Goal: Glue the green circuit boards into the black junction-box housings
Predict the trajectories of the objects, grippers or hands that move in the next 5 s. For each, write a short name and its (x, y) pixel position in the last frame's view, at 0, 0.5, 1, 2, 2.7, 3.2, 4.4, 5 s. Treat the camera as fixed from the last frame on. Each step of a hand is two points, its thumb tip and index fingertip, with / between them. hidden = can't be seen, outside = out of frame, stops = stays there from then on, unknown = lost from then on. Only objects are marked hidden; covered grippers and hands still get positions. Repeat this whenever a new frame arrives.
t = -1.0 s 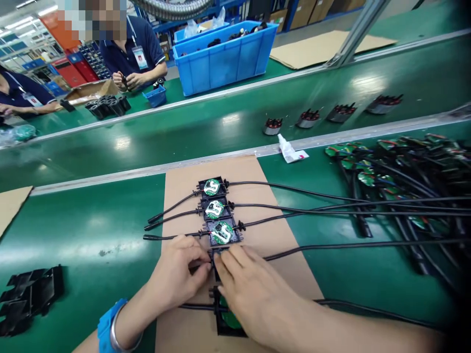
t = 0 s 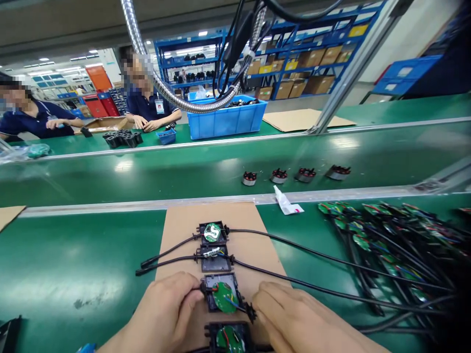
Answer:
green circuit board with cables in black housing: (223, 295) (221, 291) (220, 291) (231, 289) (226, 288) (227, 290) (222, 296) (222, 296)
left hand: (196, 291)/(201, 301) (200, 291)/(207, 297) (193, 302)/(202, 302) (215, 312)/(235, 311) (214, 310)/(232, 305) (226, 316)/(236, 292) (187, 258)/(191, 261) (194, 256)/(199, 258)

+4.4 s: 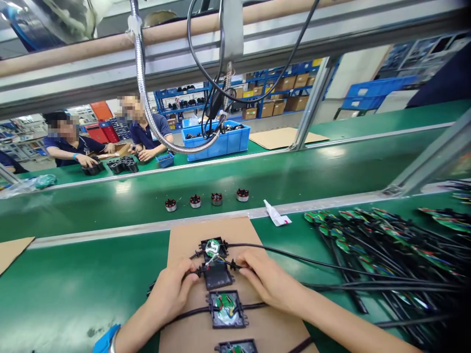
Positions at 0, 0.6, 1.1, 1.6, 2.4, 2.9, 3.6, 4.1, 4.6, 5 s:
green circuit board with cables in black housing: (216, 266) (215, 271) (213, 271) (215, 276) (219, 276) (220, 273) (222, 273) (220, 274) (219, 284) (219, 284)
left hand: (191, 273)/(195, 277) (198, 272)/(202, 274) (197, 271)/(200, 273) (195, 281)/(201, 282) (206, 285)/(216, 279) (210, 290)/(222, 290) (215, 287)/(227, 283) (213, 291)/(230, 280) (193, 251)/(195, 250) (200, 245)/(200, 249)
right hand: (245, 269)/(238, 269) (231, 266)/(230, 268) (226, 276)/(226, 280) unknown

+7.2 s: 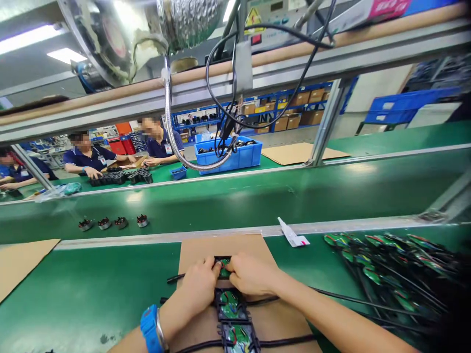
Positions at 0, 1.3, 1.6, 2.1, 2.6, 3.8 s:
left hand: (209, 278)/(220, 263) (216, 281)/(233, 274) (214, 281)/(234, 272) (212, 268)/(224, 262) (210, 265)/(212, 269) outside
right hand: (236, 274)/(235, 282) (244, 276)/(238, 278) (242, 268)/(242, 274) (240, 264)/(239, 271) (211, 278)/(216, 277) outside

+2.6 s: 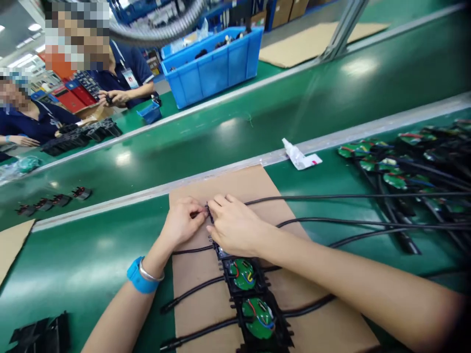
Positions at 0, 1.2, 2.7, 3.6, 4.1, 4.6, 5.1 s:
green circuit board with cables in black housing: (214, 211) (220, 212) (220, 212) (178, 181) (173, 141) stops
green circuit board with cables in black housing: (224, 247) (224, 247) (224, 247) (171, 193) (174, 147) stops
green circuit board with cables in black housing: (242, 274) (242, 274) (241, 266) (175, 200) (176, 151) stops
green circuit board with cables in black housing: (258, 318) (251, 305) (249, 310) (181, 210) (176, 157) stops
green circuit board with cables in black housing: hidden outside outside (182, 222) hidden hidden hidden
three empty black junction-box housings: (43, 333) (43, 333) (43, 333) (43, 333) (43, 333) (43, 333) (49, 288)
two empty black junction-box housings: (15, 343) (15, 343) (15, 343) (15, 343) (15, 343) (15, 343) outside
left hand: (203, 211)/(207, 214) outside/(228, 333) (192, 326)/(199, 312) (144, 206)/(146, 204) (148, 171)/(142, 154) outside (30, 348)/(25, 337)
right hand: (205, 225)/(212, 220) outside/(250, 328) unknown

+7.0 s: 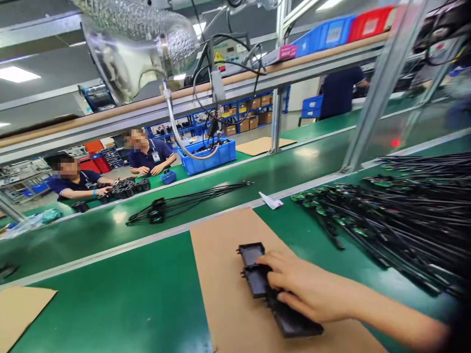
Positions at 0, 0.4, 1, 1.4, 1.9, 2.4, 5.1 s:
three empty black junction-box housings: (263, 282) (256, 296) (257, 298) (250, 293) hidden hidden (263, 319)
two empty black junction-box housings: hidden (193, 258) (234, 239) stops
green circuit board with black cables: hidden hidden hidden hidden hidden outside (240, 239)
right hand: (279, 304)/(274, 299) (280, 317)/(270, 305) (290, 317)/(278, 302) (275, 315)/(269, 301) (373, 177)/(376, 174) outside (286, 234)/(279, 219)

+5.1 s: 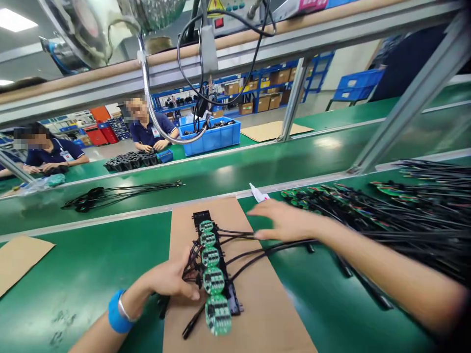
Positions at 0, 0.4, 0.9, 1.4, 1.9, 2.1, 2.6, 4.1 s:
green circuit board with black cables: (206, 227) (215, 233) (204, 218) (203, 213) stops
green circuit board with black cables: (209, 240) (215, 256) (217, 260) (216, 258) (211, 238) (208, 229) (205, 224) (205, 224)
green circuit board with black cables: (211, 257) (215, 268) (213, 264) (213, 264) (213, 264) (213, 264) (213, 267) (211, 248)
green circuit board with black cables: (213, 281) (213, 287) (209, 267) (209, 267) (209, 267) (209, 267) (209, 267) (213, 286)
left hand: (200, 301)/(206, 252) (194, 248)/(188, 263) (184, 223)/(184, 228) (195, 264)/(198, 265) (191, 242)/(193, 243) (191, 232)/(191, 236) (199, 270)/(201, 268) (197, 290)/(202, 292)
right hand: (253, 229)/(251, 213) (215, 240)/(216, 235) (224, 214)/(223, 217) (220, 257)/(217, 249) (220, 243)/(213, 231) (228, 224)/(228, 230) (217, 268)/(216, 259) (222, 321)/(221, 313)

